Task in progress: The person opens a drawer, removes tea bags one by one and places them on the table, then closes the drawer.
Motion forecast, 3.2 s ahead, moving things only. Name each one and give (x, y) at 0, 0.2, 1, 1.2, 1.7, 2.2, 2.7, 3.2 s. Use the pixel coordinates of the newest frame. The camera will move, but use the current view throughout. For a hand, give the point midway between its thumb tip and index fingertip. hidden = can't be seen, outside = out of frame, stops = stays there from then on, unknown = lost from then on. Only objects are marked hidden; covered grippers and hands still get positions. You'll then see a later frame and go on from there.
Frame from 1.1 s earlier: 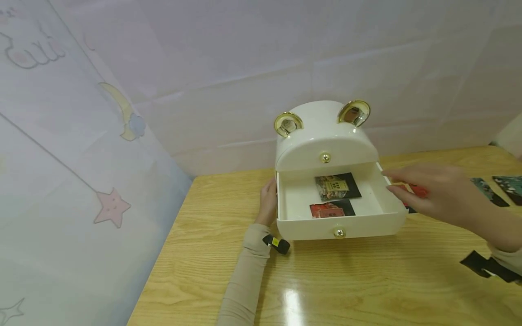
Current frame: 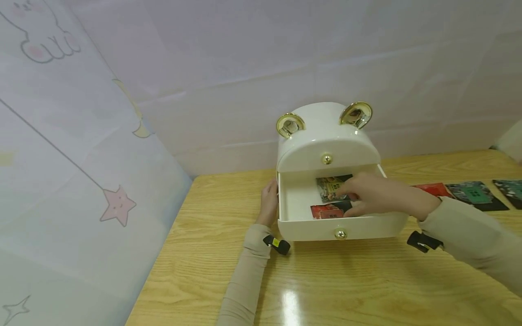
right hand: (348, 212) (345, 215) (338, 220) (335, 218) (334, 212) (339, 216) (337, 212) unknown

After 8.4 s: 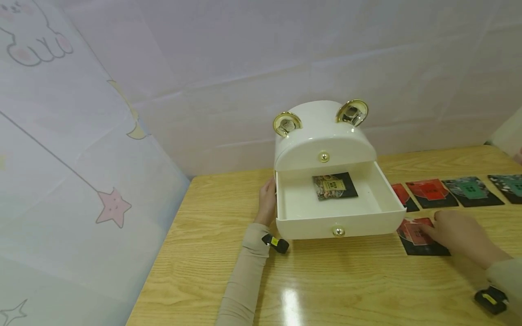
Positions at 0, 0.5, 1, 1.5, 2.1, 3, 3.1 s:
right hand: (436, 232) (439, 203) (417, 189) (397, 182) (366, 183) (348, 191) unknown

